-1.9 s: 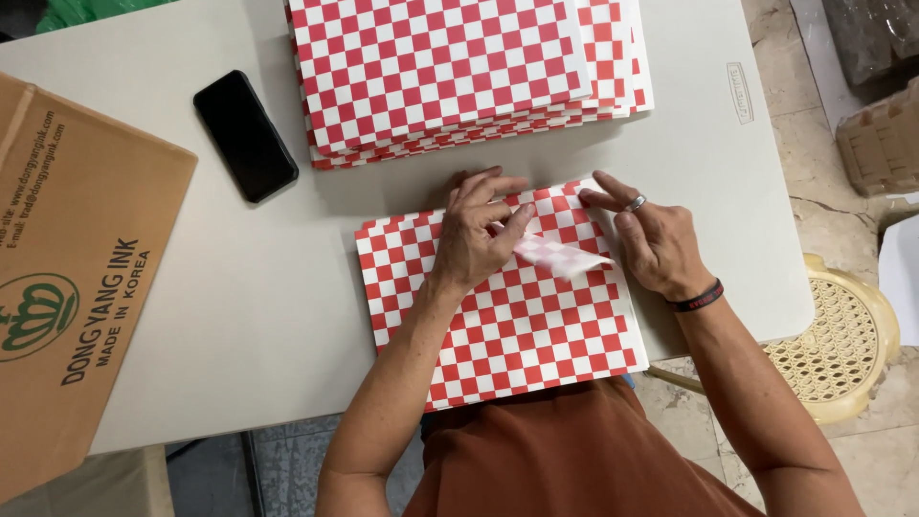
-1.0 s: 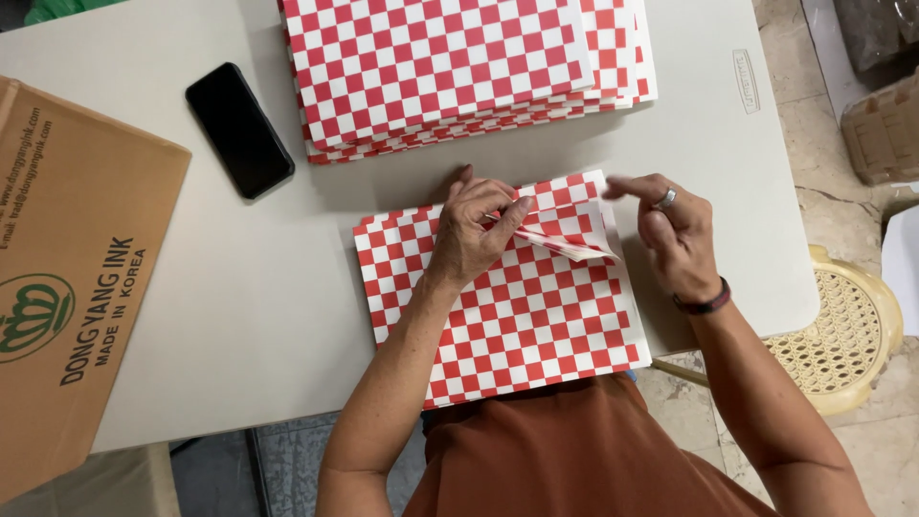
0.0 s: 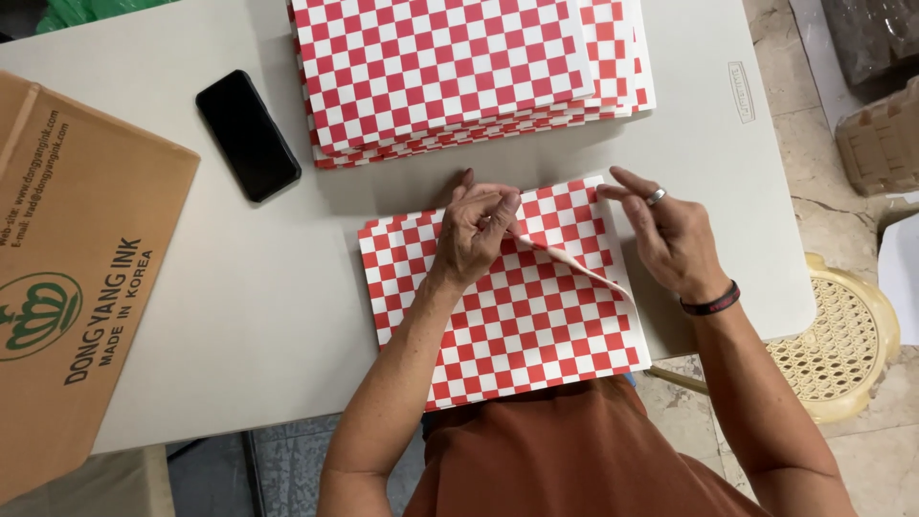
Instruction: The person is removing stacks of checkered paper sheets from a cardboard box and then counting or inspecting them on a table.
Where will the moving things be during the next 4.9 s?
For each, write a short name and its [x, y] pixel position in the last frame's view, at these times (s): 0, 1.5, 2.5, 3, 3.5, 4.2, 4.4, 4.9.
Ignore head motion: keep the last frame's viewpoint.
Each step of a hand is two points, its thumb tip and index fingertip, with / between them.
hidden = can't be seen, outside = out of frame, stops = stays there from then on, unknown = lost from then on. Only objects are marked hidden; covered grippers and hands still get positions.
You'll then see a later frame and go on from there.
bundle of red checkered paper sheets: [501, 304] [503, 302] [503, 302] [503, 303] [504, 302] [507, 297] [507, 310] [507, 325]
left hand: [516, 200]/[510, 242] [552, 237]/[532, 210] [550, 244]/[544, 240] [556, 240]/[554, 238] [561, 244]/[558, 243] [284, 372]/[192, 310] [395, 324]/[391, 293] [404, 370]/[386, 336]
right hand: [629, 199]/[611, 172] [585, 224]/[603, 238] [586, 228]/[598, 236] [578, 226]/[608, 243] [632, 259]/[627, 195] [652, 244]/[647, 239] [639, 235]/[635, 231] [658, 271]/[669, 264]

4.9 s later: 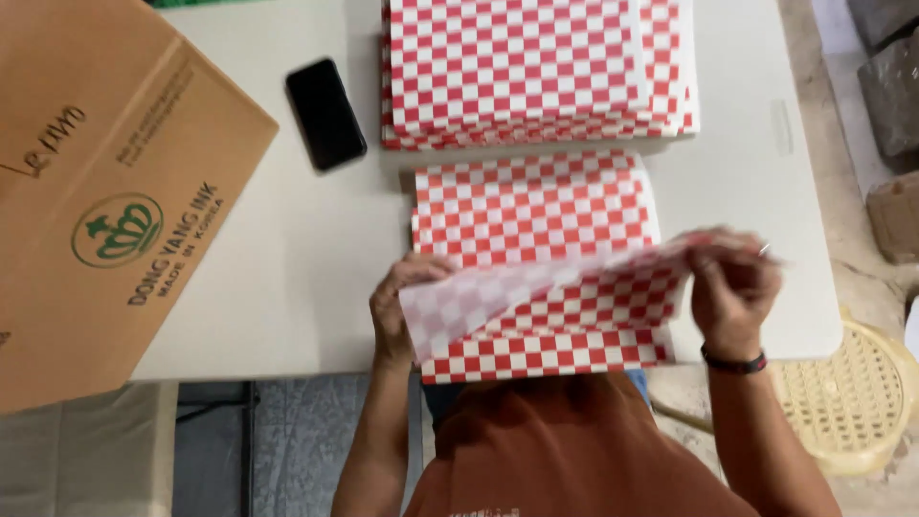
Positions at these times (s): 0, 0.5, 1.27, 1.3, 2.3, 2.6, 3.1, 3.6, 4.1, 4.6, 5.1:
bundle of red checkered paper sheets: [553, 290] [556, 277] [535, 32] [534, 32] [520, 47] [521, 21] [581, 175] [582, 256] [585, 95] outside [526, 66]
left hand: [456, 313]/[443, 283] [449, 283]/[450, 264] [423, 52]/[401, 25] [425, 50]/[404, 25] [423, 68]/[404, 65] [403, 50]/[338, 15] [433, 212]/[434, 176] [448, 271]/[448, 249] [417, 84]/[413, 69] [418, 12]/[408, 11] [406, 61]/[379, 37]
right hand: [696, 262]/[708, 255] [730, 330]/[686, 254] [643, 9]/outside [641, 7]/outside outside outside [712, 206]/[709, 204] [710, 268]/[718, 251] [730, 61]/[742, 63] [625, 5]/outside unknown

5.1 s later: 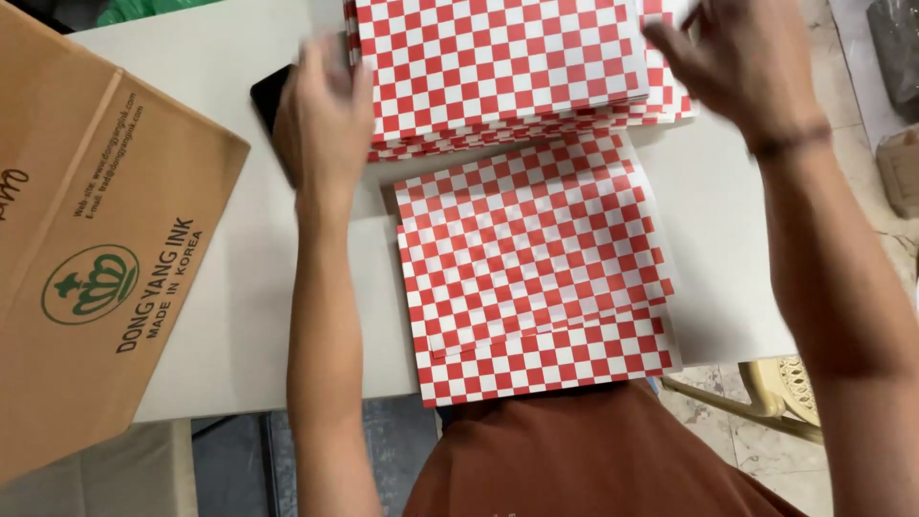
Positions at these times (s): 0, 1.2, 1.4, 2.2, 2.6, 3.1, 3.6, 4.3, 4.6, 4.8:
stack of red checkered paper sheets: [534, 276] [533, 294] [536, 290] [527, 290] stops
left hand: [369, 76]/[335, 52] [411, 265]/[395, 238] [419, 271]/[398, 236] [583, 218]/[565, 186] [598, 218]/[578, 185] [587, 213]/[585, 190] [594, 206]/[571, 240] [584, 216]/[576, 202] [589, 210]/[568, 233] [588, 210]/[560, 233]

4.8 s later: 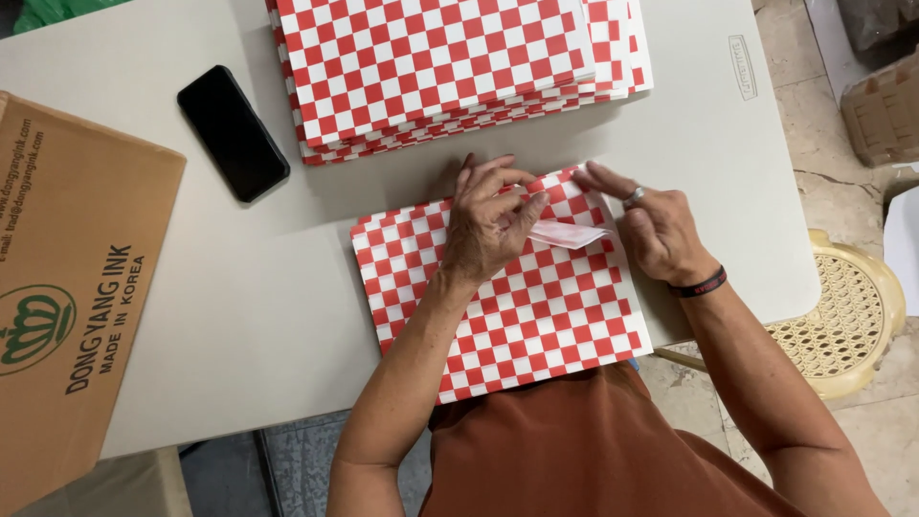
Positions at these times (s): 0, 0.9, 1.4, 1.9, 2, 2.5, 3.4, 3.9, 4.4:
left hand: [547, 200]/[522, 224] [531, 223]/[547, 191] [535, 215]/[544, 202] [526, 188]/[526, 228] [531, 191]/[527, 224] [546, 220]/[535, 194] [539, 235]/[550, 204] [533, 217]/[513, 242] [540, 233]/[524, 227]
right hand: [629, 211]/[585, 163] [562, 210]/[593, 221] [582, 206]/[585, 218] [609, 206]/[580, 165] [604, 209]/[570, 168] [606, 166]/[581, 160] [588, 219]/[590, 229] [623, 214]/[594, 176] [610, 229]/[573, 185]

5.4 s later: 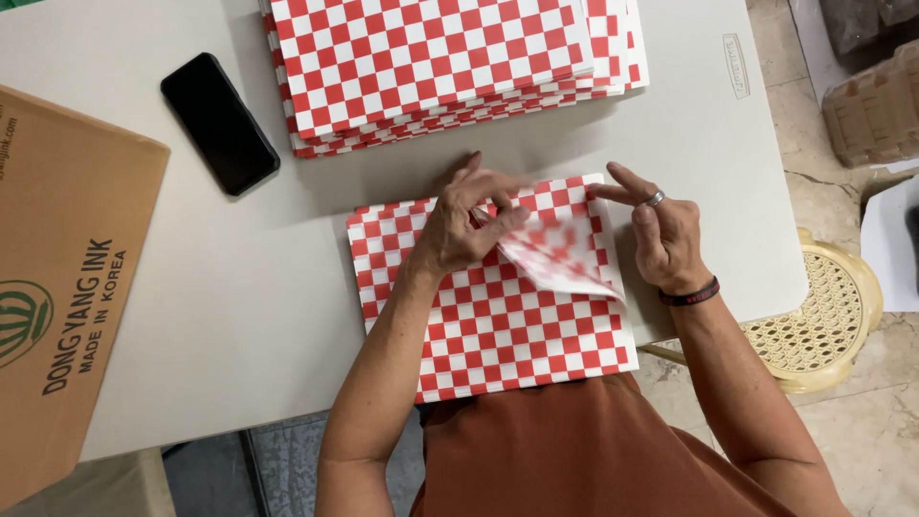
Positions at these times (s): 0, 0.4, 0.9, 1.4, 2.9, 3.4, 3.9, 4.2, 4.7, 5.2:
left hand: [528, 221]/[525, 192] [536, 227]/[518, 227] [538, 215]/[517, 232] [531, 214]/[516, 232] [531, 227]/[520, 222] [537, 224]/[521, 217] [537, 216]/[512, 231] [536, 225]/[526, 200] [538, 216]/[516, 230] [538, 227]/[528, 208]
right hand: [646, 212]/[613, 167] [617, 225]/[587, 180] [627, 210]/[599, 166] [644, 209]/[611, 167] [646, 209]/[613, 167] [624, 221]/[593, 176] [632, 206]/[600, 168] [630, 222]/[596, 174] [628, 209]/[599, 168] [645, 217]/[612, 167]

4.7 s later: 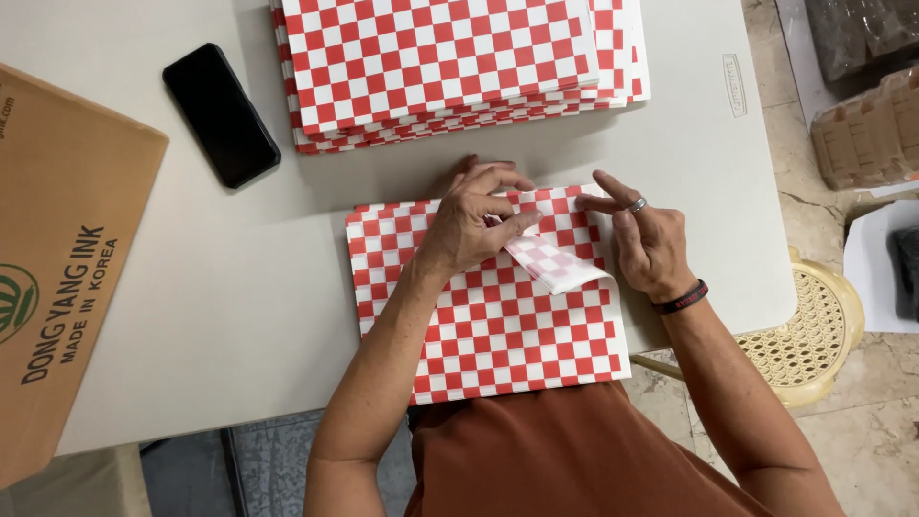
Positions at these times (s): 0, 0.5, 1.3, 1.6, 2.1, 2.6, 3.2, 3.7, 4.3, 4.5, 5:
left hand: [538, 220]/[516, 233] [538, 231]/[529, 211] [530, 210]/[522, 212] [539, 217]/[515, 230] [532, 210]/[517, 232] [535, 224]/[525, 215] [538, 221]/[522, 220] [536, 214]/[515, 231] stops
right hand: [627, 216]/[600, 175] [644, 225]/[613, 174] [648, 216]/[617, 171] [620, 220]/[592, 177] [636, 213]/[609, 171] [649, 216]/[621, 169] [630, 221]/[604, 172] [636, 212]/[606, 170] [639, 210]/[610, 169] [621, 218]/[592, 179] [634, 211]/[605, 171]

